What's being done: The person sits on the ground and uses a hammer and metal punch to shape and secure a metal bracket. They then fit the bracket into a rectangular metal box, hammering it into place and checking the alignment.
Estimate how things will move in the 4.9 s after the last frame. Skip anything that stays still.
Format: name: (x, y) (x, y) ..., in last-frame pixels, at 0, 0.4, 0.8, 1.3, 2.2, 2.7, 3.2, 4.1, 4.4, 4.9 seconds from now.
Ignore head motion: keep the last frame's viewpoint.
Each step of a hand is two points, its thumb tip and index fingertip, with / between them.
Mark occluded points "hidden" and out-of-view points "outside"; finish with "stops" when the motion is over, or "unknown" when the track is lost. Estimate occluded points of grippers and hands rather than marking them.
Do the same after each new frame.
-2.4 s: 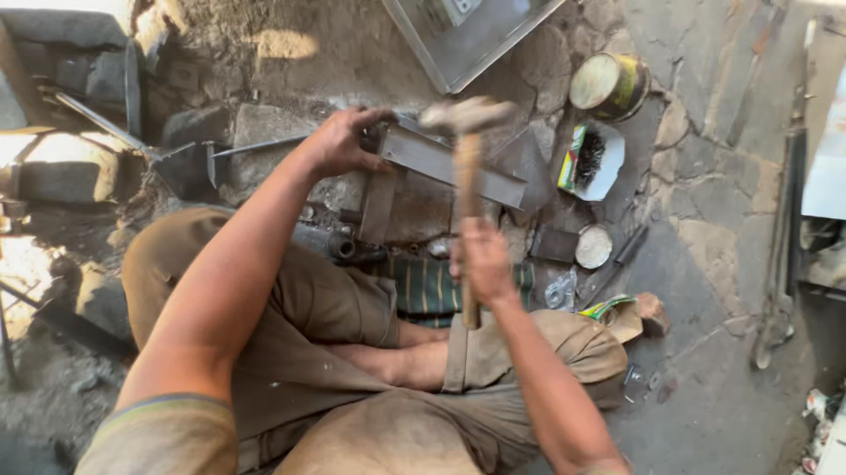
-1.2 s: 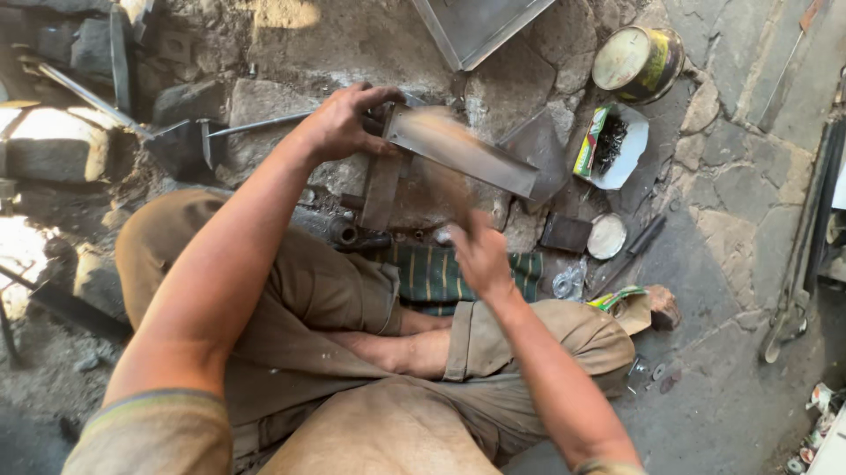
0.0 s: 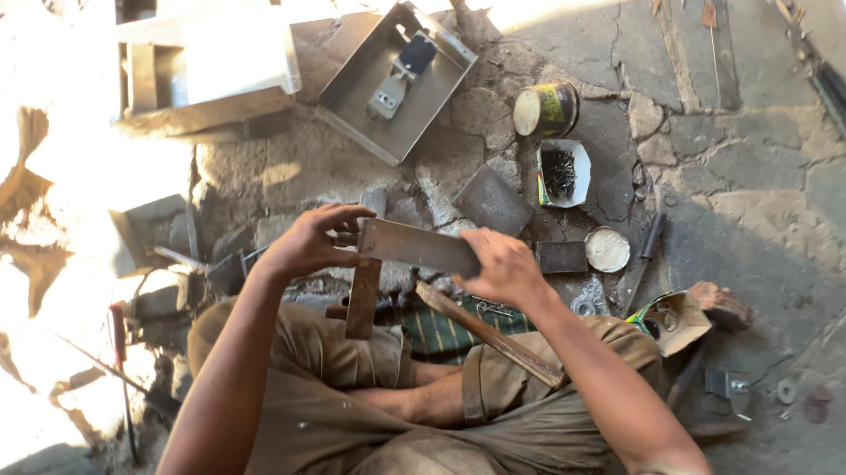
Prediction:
L-shaped metal bracket with pins: (410, 247) (566, 270) (615, 233) (300, 353) (269, 340) (288, 339) (290, 337) (293, 334) (297, 329) (311, 325)
rectangular metal box with blue lock: (398, 83) (389, 42) (334, 187) (289, 418) (248, 420) (262, 409) (280, 397) (292, 391) (322, 360) (302, 383)
left hand: (360, 251)/(363, 202) (364, 92)/(334, 102) (242, 229)/(243, 232) (206, 418)/(215, 395) (205, 423)/(204, 401) (259, 420)/(170, 403) (252, 424)/(179, 397) (260, 422)/(183, 402) (213, 430)/(154, 412) (194, 392)/(190, 368)
right hand: (457, 276)/(465, 230) (582, 335)/(624, 293) (621, 307)/(663, 268) (365, 381)/(329, 322) (323, 374)/(288, 325) (413, 351)/(407, 319) (402, 338)/(399, 331) (402, 333)/(400, 324) (415, 340)/(411, 320) (416, 343)/(418, 314)

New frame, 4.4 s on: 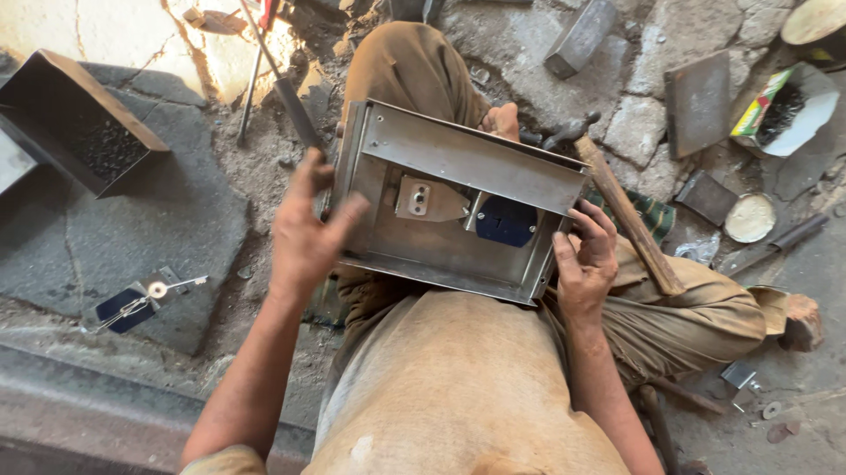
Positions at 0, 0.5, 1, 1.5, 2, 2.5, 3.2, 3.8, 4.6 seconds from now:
L-shaped metal bracket with pins: (460, 158) (478, 162) (470, 165) (472, 171) (471, 176) (472, 166) (474, 167) (479, 169) (471, 168)
rectangular metal box with blue lock: (460, 203) (472, 206) (470, 213) (465, 219) (470, 219) (468, 216) (448, 217) (464, 214) (460, 212)
left hand: (361, 199)/(314, 148) (354, 154)/(351, 130) (361, 157)/(351, 129) (358, 160)/(355, 137) (399, 225)/(336, 138) (374, 203)/(347, 167) (366, 196)/(360, 175) (397, 239)/(353, 157) (393, 237)/(350, 152)
right hand: (561, 236)/(572, 215) (559, 239)/(587, 213) (560, 243)/(580, 220) (557, 247)/(580, 222) (555, 259)/(586, 230) (534, 235)/(541, 213) (458, 229)/(451, 208) (588, 246)/(605, 228) (580, 228)/(588, 221)

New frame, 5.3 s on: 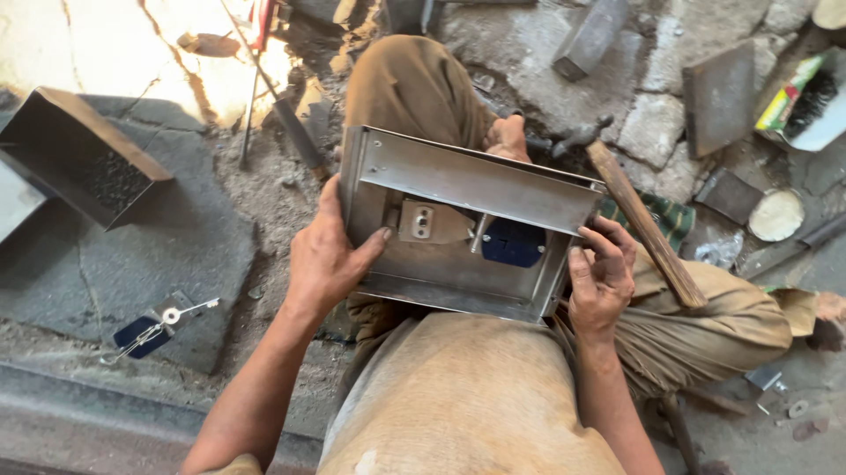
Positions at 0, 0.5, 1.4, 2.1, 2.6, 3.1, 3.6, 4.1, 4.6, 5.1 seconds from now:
L-shaped metal bracket with pins: (463, 181) (457, 172) (443, 167) (586, 145) (758, 43) (712, 9) outside (678, 188) (662, 207) (663, 204)
rectangular metal box with blue lock: (463, 224) (461, 218) (453, 220) (415, 156) outside outside outside outside stops
left hand: (385, 233)/(332, 170) (384, 233)/(339, 169) (350, 196)/(343, 173) (328, 156)/(322, 148) (206, 8)/(216, 18) (610, 56)/outside (519, 34)/(493, 3) (585, 184)/(570, 126) (582, 206)/(569, 148) (584, 207)/(565, 149)
right hand: (571, 251)/(581, 231) (570, 259)/(586, 229) (442, 207)/(438, 191) (622, 228)/(636, 210) (757, 130)/(772, 125) (707, 53)/(729, 42) (614, 192)/(611, 188) (630, 171)/(623, 163) (615, 162)/(604, 154) (612, 159)/(598, 150)

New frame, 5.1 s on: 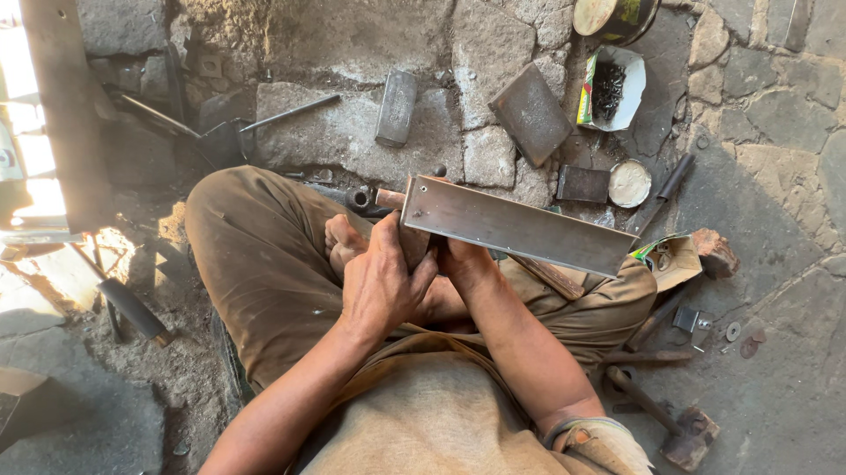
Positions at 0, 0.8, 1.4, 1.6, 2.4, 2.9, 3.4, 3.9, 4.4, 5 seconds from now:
ball-peen hammer with wooden handle: (539, 270) (539, 270) (539, 270) (539, 270) (539, 270) (539, 270) (506, 216) (599, 301) (525, 245) (423, 186)
L-shaped metal bracket with pins: (498, 223) (487, 216) (477, 136) (468, 116) (447, 83) (455, 108) (435, 106) (439, 102) (453, 124) (460, 143)
left hand: (433, 256)/(394, 215) (429, 245)/(392, 211) (412, 174)/(380, 90) (408, 146)/(382, 78) (395, 114)/(372, 74) (404, 122)/(392, 64) (384, 122)/(378, 71) (387, 122)/(380, 74) (406, 140)/(398, 90) (407, 157)/(399, 110)
right hand: (443, 201)/(431, 196) (452, 183)/(425, 183) (453, 101)/(402, 101) (438, 84)/(396, 88) (444, 109)/(443, 99) (479, 114)/(475, 114) (497, 242)/(518, 217) (591, 283)/(577, 247) (514, 249)/(522, 227) (433, 194)/(451, 154)

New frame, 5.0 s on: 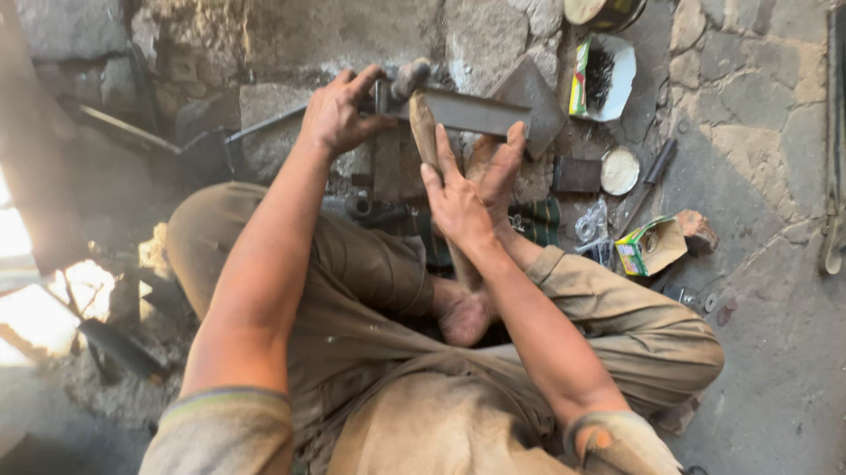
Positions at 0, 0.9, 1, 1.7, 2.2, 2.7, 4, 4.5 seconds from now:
ball-peen hammer with wooden handle: (438, 172) (433, 159) (441, 182) (599, 131) (441, 155) (445, 187) (430, 162) (749, 267)
L-shaped metal bracket with pins: (447, 110) (445, 112) (450, 130) (446, 118) (450, 121) (448, 142) (434, 114) (410, 101)
left hand: (388, 126)/(376, 70) (392, 134)/(380, 77) (395, 135)/(383, 76) (396, 139)/(385, 85) (396, 140)/(385, 80) (391, 139)/(379, 81) (381, 125)/(367, 67) (361, 127)/(349, 69)
right hand: (426, 170)/(445, 125) (438, 179)/(456, 136) (445, 184)/(453, 141) (533, 179)/(543, 153) (461, 182)/(468, 150) (450, 162)/(461, 124) (430, 166)/(441, 123) (740, 296)/(764, 267)

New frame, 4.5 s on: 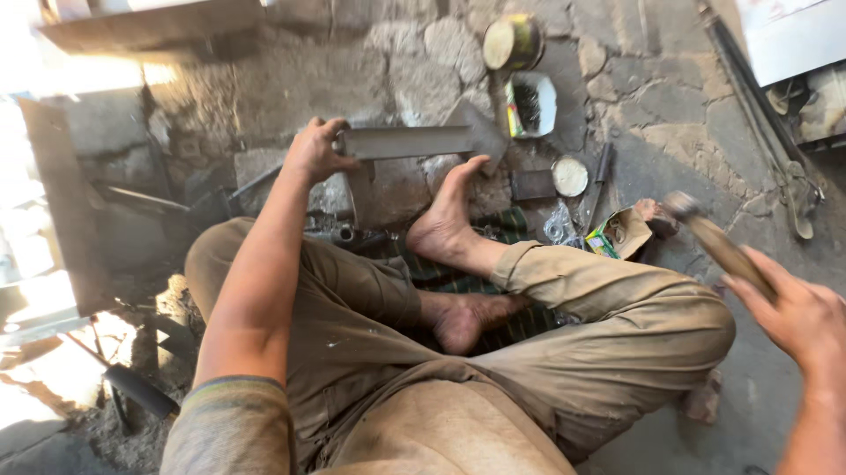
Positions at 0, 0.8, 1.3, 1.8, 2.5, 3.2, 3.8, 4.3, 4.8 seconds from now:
ball-peen hammer with wooden handle: (734, 260) hidden hidden (587, 376) stops
L-shaped metal bracket with pins: (397, 142) (486, 202) (403, 270) (631, 163) (350, 247) (327, 251) (326, 250) (326, 250) (340, 245)
rectangular metal box with blue lock: (33, 218) (33, 218) (121, 219) (190, 220) (341, 312) (340, 302) (338, 298) (340, 294) (352, 293)
left hand: (355, 165)/(344, 121) (391, 265)/(402, 187) (292, 203)/(283, 161) (226, 345)/(259, 309) (286, 429)/(281, 409) (245, 392)/(229, 366) (293, 367)/(211, 347) (292, 364)/(214, 347) (220, 319)/(213, 294)
right hand: (731, 290)/(750, 259) (576, 283)/(604, 212) (474, 312)/(483, 262) (624, 246)/(670, 213) (420, 274)/(394, 218) (397, 279)/(370, 227) (454, 225)/(463, 193) (450, 265)/(453, 237) (441, 276)/(448, 241)

